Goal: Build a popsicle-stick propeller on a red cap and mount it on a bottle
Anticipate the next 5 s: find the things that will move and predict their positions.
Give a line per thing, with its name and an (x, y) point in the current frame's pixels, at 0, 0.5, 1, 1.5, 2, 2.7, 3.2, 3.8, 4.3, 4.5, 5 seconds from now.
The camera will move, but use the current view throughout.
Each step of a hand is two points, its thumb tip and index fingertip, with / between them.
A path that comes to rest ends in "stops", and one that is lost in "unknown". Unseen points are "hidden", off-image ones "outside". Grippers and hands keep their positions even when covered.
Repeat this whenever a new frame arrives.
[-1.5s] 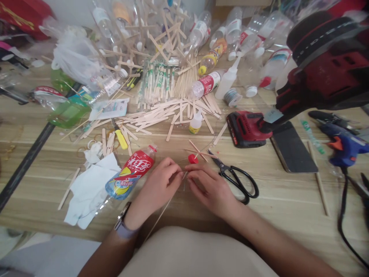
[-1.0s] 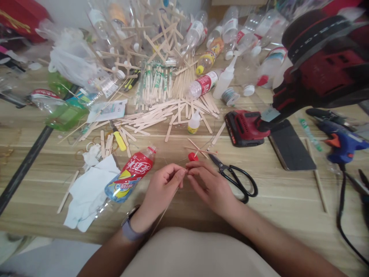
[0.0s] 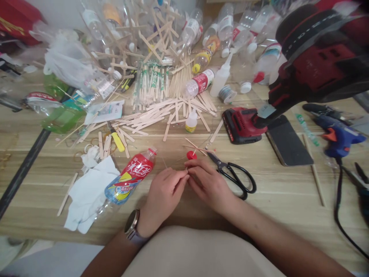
skewer with red cap and popsicle-stick propeller: (191, 155) (191, 156) (191, 156) (198, 159) (198, 156) (196, 156) (198, 156) (197, 157) (201, 158) (201, 159) (205, 161)
thin string: (165, 164) (165, 163) (183, 172) (185, 176) (187, 173) (186, 174) (186, 173) (189, 171) (173, 169) stops
left hand: (185, 176)/(188, 178) (184, 175)/(185, 182) (180, 173)/(182, 179) (181, 174)/(181, 183) (183, 174)/(186, 176) (181, 174)/(185, 178) (185, 174)/(185, 178) (182, 173)/(185, 176) (185, 183)/(190, 190) (186, 185)/(192, 193) (184, 186)/(190, 195)
right hand: (190, 175)/(186, 177) (189, 175)/(184, 178) (190, 175)/(184, 174) (190, 178)/(186, 181) (192, 175)/(191, 183) (190, 175)/(190, 181) (191, 175)/(186, 175) (199, 165)/(196, 170) (199, 168)/(190, 169) (195, 170)/(187, 172) (192, 168)/(186, 174)

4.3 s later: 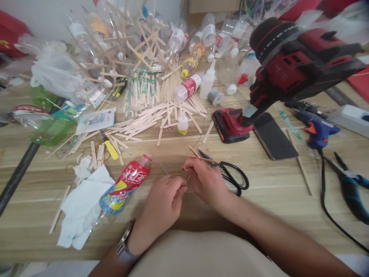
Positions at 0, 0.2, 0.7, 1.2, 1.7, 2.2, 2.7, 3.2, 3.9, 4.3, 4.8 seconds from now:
skewer with red cap and popsicle-stick propeller: (194, 160) (194, 161) (199, 162) (197, 163) (198, 163) (198, 166) (198, 176) (196, 172) (198, 162) (198, 163) (192, 162)
thin string: (168, 172) (168, 172) (169, 172) (169, 173) (168, 173) (170, 174) (195, 191) (181, 161) (181, 160) (180, 158) (177, 157)
left hand: (181, 186)/(186, 192) (182, 188)/(188, 195) (180, 189)/(186, 197) (179, 191)/(188, 193) (182, 190)/(189, 193) (180, 194)/(188, 200) (187, 190)/(193, 196) (188, 191)/(193, 196) (184, 191)/(188, 199) (181, 189)/(188, 195) (178, 189)/(186, 192)
right hand: (193, 170)/(185, 171) (189, 172)/(182, 175) (186, 170)/(181, 177) (190, 174)/(179, 177) (191, 174)/(180, 179) (191, 175)/(180, 181) (216, 189)/(197, 189) (196, 179)/(191, 181) (193, 175)/(189, 182) (184, 172)/(184, 181) (192, 174)/(188, 179)

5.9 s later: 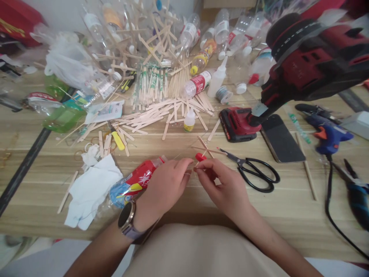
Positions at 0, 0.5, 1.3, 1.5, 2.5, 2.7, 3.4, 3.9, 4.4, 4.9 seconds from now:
skewer with red cap and popsicle-stick propeller: (201, 158) (197, 162) (198, 160) (198, 161) (198, 154) (198, 153) (195, 162) (192, 169) stops
left hand: (186, 171)/(193, 165) (192, 175)/(193, 177) (196, 169)/(191, 178) (194, 172)/(190, 175) (187, 168)/(190, 171) (187, 167)/(191, 168) (183, 156)/(182, 164) (192, 160)/(185, 172) (190, 163)/(186, 172) (188, 158)/(184, 167)
right hand: (201, 170)/(197, 173) (200, 169)/(199, 174) (199, 172)/(197, 175) (198, 174)/(193, 178) (197, 171)/(191, 169) (199, 172)/(195, 176) (203, 173)/(208, 180) (200, 181)/(203, 186) (197, 180)/(195, 191) (196, 176)/(196, 188)

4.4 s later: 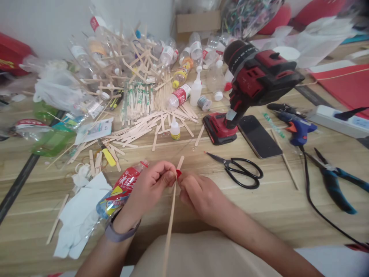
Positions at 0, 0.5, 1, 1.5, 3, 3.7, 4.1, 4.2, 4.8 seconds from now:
skewer with red cap and popsicle-stick propeller: (178, 174) (176, 175) (175, 172) (178, 169) (182, 169) (169, 188) (168, 195) (169, 195) (171, 196)
thin string: (176, 178) (174, 177) (177, 174) (181, 169) (183, 163) (180, 166) (179, 168) (180, 171) (182, 175)
left hand: (176, 170)/(173, 180) (173, 166)/(171, 175) (175, 163)/(172, 171) (174, 170)/(180, 172) (174, 168)/(180, 173) (174, 164)/(171, 173) (175, 166)/(171, 175) (176, 172)/(171, 180) (181, 178)/(176, 185)
right hand: (185, 186)/(183, 197) (183, 182)/(183, 194) (183, 176)/(185, 181) (186, 166)/(188, 171) (191, 172)/(186, 173) (192, 168)/(193, 176) (190, 166)/(196, 176) (191, 167)/(196, 177) (189, 182)/(181, 186)

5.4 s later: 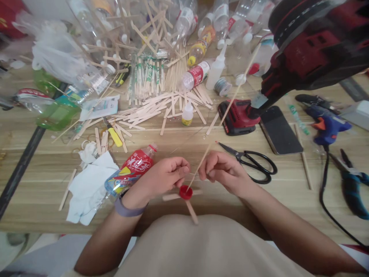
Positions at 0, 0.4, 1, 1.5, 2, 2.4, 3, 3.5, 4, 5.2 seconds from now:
skewer with red cap and popsicle-stick propeller: (186, 192) (187, 188) (187, 183) (189, 184) (186, 191) (186, 188) (183, 189) (183, 190) (184, 190) (184, 180)
thin string: (196, 173) (194, 170) (193, 166) (194, 166) (195, 167) (193, 164) stops
left hand: (192, 166)/(188, 175) (195, 165)/(186, 175) (192, 164)/(190, 170) (199, 164)/(196, 170) (201, 171)/(196, 179) (195, 166)/(193, 173) (190, 168)/(189, 173) (189, 167)/(188, 173) (188, 167)/(191, 169) (193, 165)/(191, 171)
right hand: (207, 171)/(212, 174) (203, 165)/(208, 169) (201, 173)/(198, 178) (198, 176)/(192, 179) (200, 166)/(196, 173) (200, 165)/(191, 160) (197, 166)/(192, 168) (197, 168)/(193, 170) (197, 166)/(195, 171) (195, 168)/(192, 169)

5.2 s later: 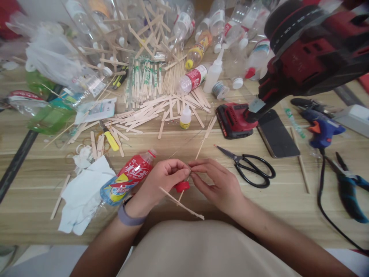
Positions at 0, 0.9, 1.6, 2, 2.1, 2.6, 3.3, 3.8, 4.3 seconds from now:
skewer with red cap and popsicle-stick propeller: (182, 186) (185, 189) (189, 200) (195, 208) (198, 208) (198, 209) (184, 207) (182, 208) (178, 205)
thin string: (190, 170) (191, 170) (195, 175) (196, 177) (196, 175) (196, 177) (193, 173) (193, 176) (191, 178)
left hand: (191, 170)/(189, 176) (192, 171)/(189, 178) (189, 177)/(191, 183) (192, 186)/(195, 191) (191, 188)/(196, 193) (191, 187)/(196, 193) (191, 180)/(198, 184) (192, 181)/(190, 186) (194, 179)/(188, 177)
right hand: (194, 174)/(190, 174) (196, 173)/(192, 175) (200, 169)/(195, 174) (200, 171)/(196, 178) (200, 172)/(196, 180) (198, 174)/(196, 181) (197, 173)/(194, 177) (197, 174)/(193, 178) (194, 178)/(194, 182)

